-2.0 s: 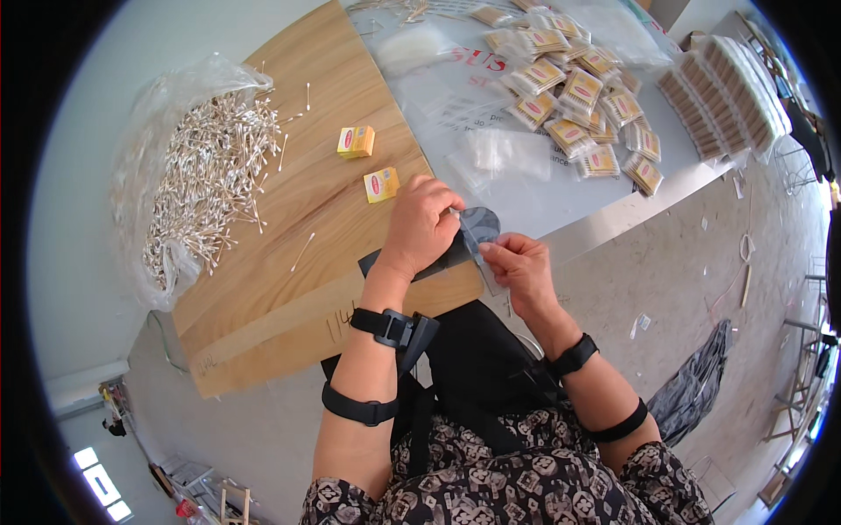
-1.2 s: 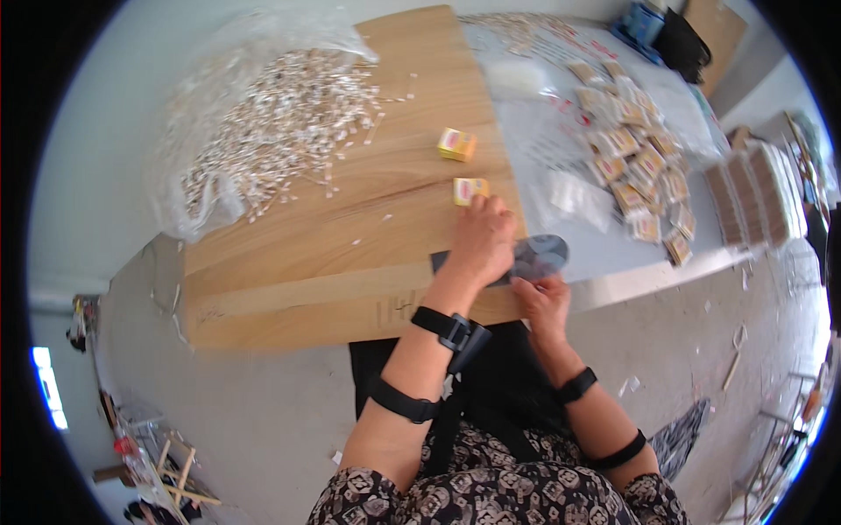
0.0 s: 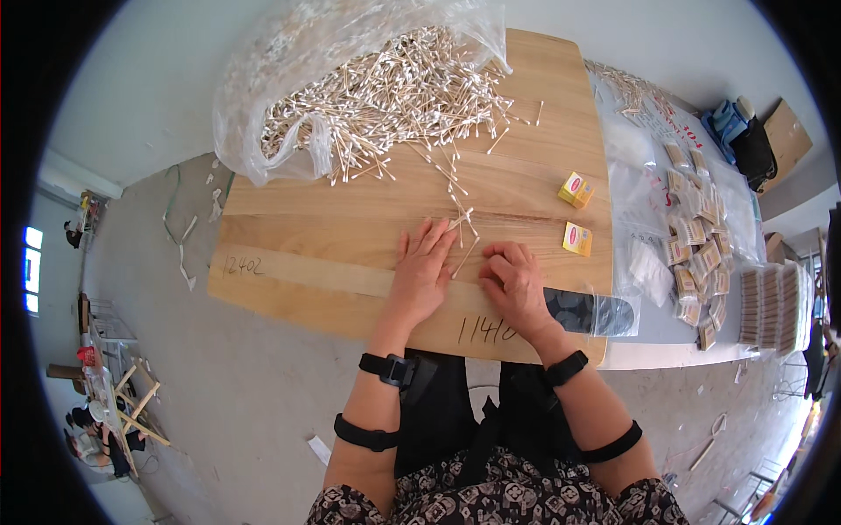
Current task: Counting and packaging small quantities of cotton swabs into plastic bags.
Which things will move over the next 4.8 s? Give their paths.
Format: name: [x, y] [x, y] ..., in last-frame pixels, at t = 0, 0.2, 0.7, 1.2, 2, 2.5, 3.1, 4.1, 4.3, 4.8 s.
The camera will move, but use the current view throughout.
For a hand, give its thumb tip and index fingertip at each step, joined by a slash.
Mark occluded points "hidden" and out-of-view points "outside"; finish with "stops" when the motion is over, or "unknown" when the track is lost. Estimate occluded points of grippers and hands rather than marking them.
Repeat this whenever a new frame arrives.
small bunch of cotton swabs: [463, 223] [465, 225] [496, 248] [506, 249] [488, 248] [488, 257] [488, 258] [485, 264] [487, 266] [494, 267]
left hand: [449, 268]/[449, 231] [459, 274]/[458, 236] [498, 298]/[479, 249] [505, 297]/[483, 246] [469, 284]/[458, 238] [478, 289]/[474, 253] [476, 291]/[477, 262] [480, 283]/[469, 245] [479, 279]/[473, 248] [482, 282]/[480, 251]
right hand: [486, 282]/[486, 269] [491, 260]/[497, 252] [486, 201]/[490, 196] [537, 250]/[529, 243] [504, 273]/[509, 262] [503, 284]/[505, 275] [499, 286]/[503, 278] [496, 246]/[496, 240] [497, 252]/[497, 243] [507, 234]/[508, 228]

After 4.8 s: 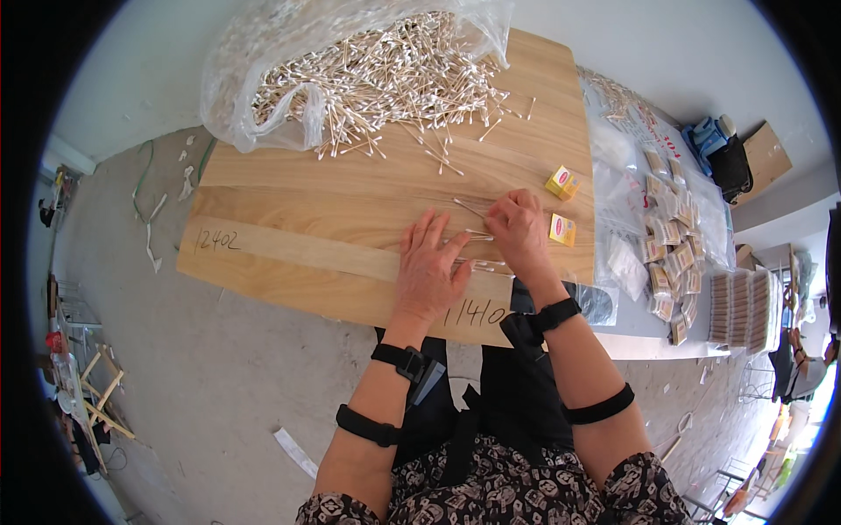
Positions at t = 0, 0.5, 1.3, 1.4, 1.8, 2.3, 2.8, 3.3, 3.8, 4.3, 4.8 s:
small bunch of cotton swabs: [478, 252] [483, 257] [478, 257] [476, 255] [476, 263] [482, 254] [477, 252] [484, 259] [488, 244] [488, 250] [492, 264]
left hand: [465, 266]/[466, 234] [471, 271]/[467, 235] [468, 270]/[460, 239] [469, 271]/[457, 235] [481, 271]/[460, 231] [478, 269]/[461, 233] [468, 268]/[453, 218] [482, 277]/[471, 228] [489, 265]/[485, 216] [500, 283]/[484, 234] [456, 238]/[436, 212]
right hand: [493, 220]/[494, 214] [513, 236]/[522, 235] [474, 191]/[476, 187] [477, 207]/[481, 204] [446, 159]/[460, 154] [474, 193]/[480, 192] [482, 223]/[486, 223] [518, 262]/[516, 250] [525, 278]/[532, 266] [534, 280]/[534, 272] [546, 246]/[534, 229]

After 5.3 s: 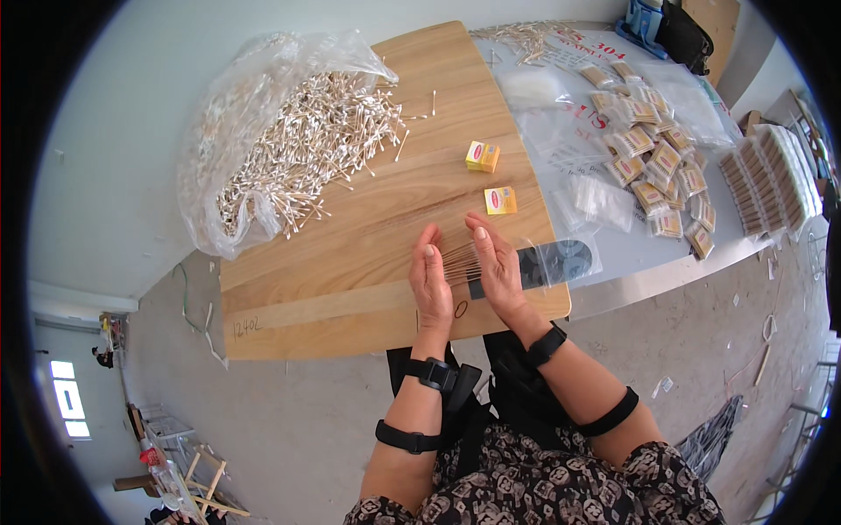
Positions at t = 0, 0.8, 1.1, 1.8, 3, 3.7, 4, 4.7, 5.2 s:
small bunch of cotton swabs: [459, 264] [463, 275] [468, 274] [473, 275] [477, 273] stops
left hand: [423, 247]/[431, 228] [441, 270]/[416, 242] [448, 265]/[430, 232] [481, 304]/[459, 263] [488, 311]/[465, 266] [486, 312]/[464, 265] unknown
right hand: [480, 231]/[471, 221] [495, 235]/[483, 222] [488, 242]/[481, 224] [492, 290]/[481, 260] [489, 334]/[492, 269] [498, 276]/[500, 273] [495, 267]/[501, 266] [499, 271]/[502, 268] [498, 274]/[488, 256]

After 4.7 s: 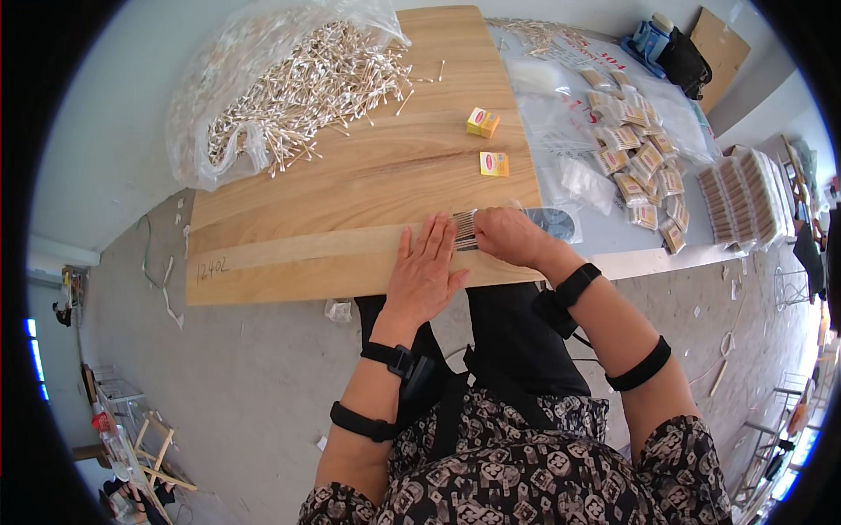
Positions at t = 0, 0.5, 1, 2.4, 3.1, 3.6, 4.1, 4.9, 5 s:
small clear plastic bag: [552, 226] [552, 226] [552, 226] [534, 227] [542, 231] [540, 229] [533, 232] stops
small bunch of cotton swabs: [463, 231] [465, 232] [464, 235] [510, 230] [520, 229] stops
yellow label card: [494, 164] [494, 164] [494, 164] [494, 164] [494, 164] [494, 164] [481, 166] [466, 176] [466, 179]
right hand: [482, 233]/[486, 232] [482, 235]/[475, 216] [470, 272]/[467, 221] [528, 227]/[533, 227] [565, 220]/[559, 233] [546, 217]/[542, 225] [549, 222]/[542, 233] [549, 223]/[537, 228] [549, 223]/[537, 228]

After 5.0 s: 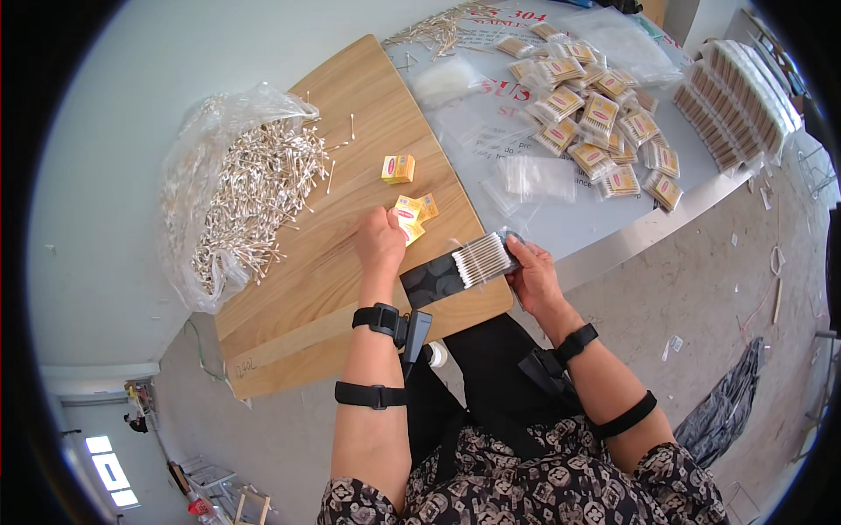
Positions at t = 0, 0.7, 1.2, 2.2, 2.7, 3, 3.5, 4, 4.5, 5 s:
yellow label card: [407, 230] [447, 260] [479, 264] stops
large handful of cotton swabs: hidden hidden hidden hidden [296, 173] [304, 186] [334, 214] [329, 219] [325, 236] [310, 252]
left hand: [394, 210]/[388, 225] [432, 260]/[431, 269] [462, 263]/[458, 271] [330, 262]/[319, 257] [320, 191]/[302, 180] [315, 203]/[312, 195] [339, 258]/[326, 240] [366, 245]/[335, 218] [371, 273]/[343, 246] [362, 280]/[337, 253]
right hand: [511, 236]/[502, 246] [508, 238]/[502, 243] [506, 239]/[503, 245] [445, 296]/[446, 296] [398, 324]/[401, 322] [397, 321]/[403, 320] [396, 315]/[401, 314] [396, 315]/[397, 312] [353, 215]/[358, 186] [325, 209]/[310, 196]

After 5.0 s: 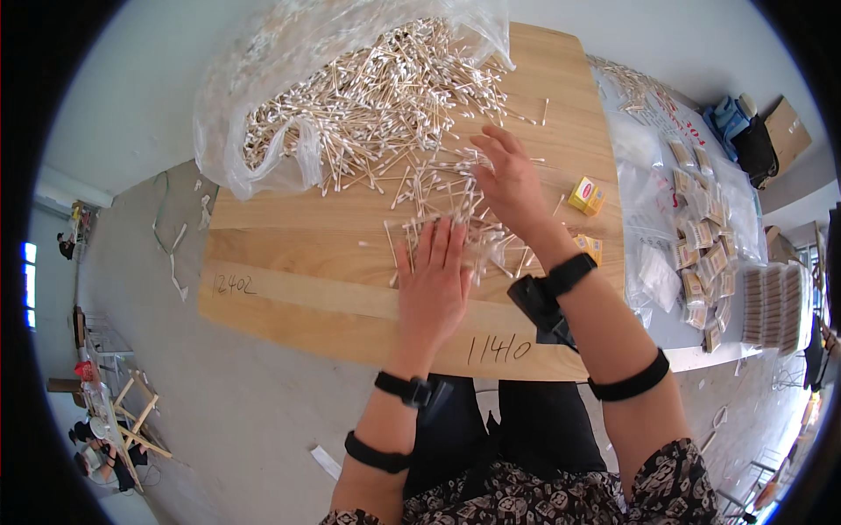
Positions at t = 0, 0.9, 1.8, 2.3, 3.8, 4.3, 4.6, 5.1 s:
few cotton swabs: hidden [484, 265] [492, 291] [495, 316] [487, 327] [490, 323] stops
left hand: [467, 269]/[463, 225] [460, 280]/[448, 258] [462, 293]/[465, 287] [468, 297]/[472, 291] [446, 305]/[457, 287] [471, 308]/[472, 304] [462, 274]/[456, 268] [462, 272]/[460, 270]
right hand: [480, 170]/[474, 144] [505, 281]/[506, 264] [525, 297]/[526, 292] [521, 319]/[523, 307] [503, 338]/[508, 320] [501, 332]/[510, 320] [500, 324]/[510, 308] [488, 257]/[493, 247]

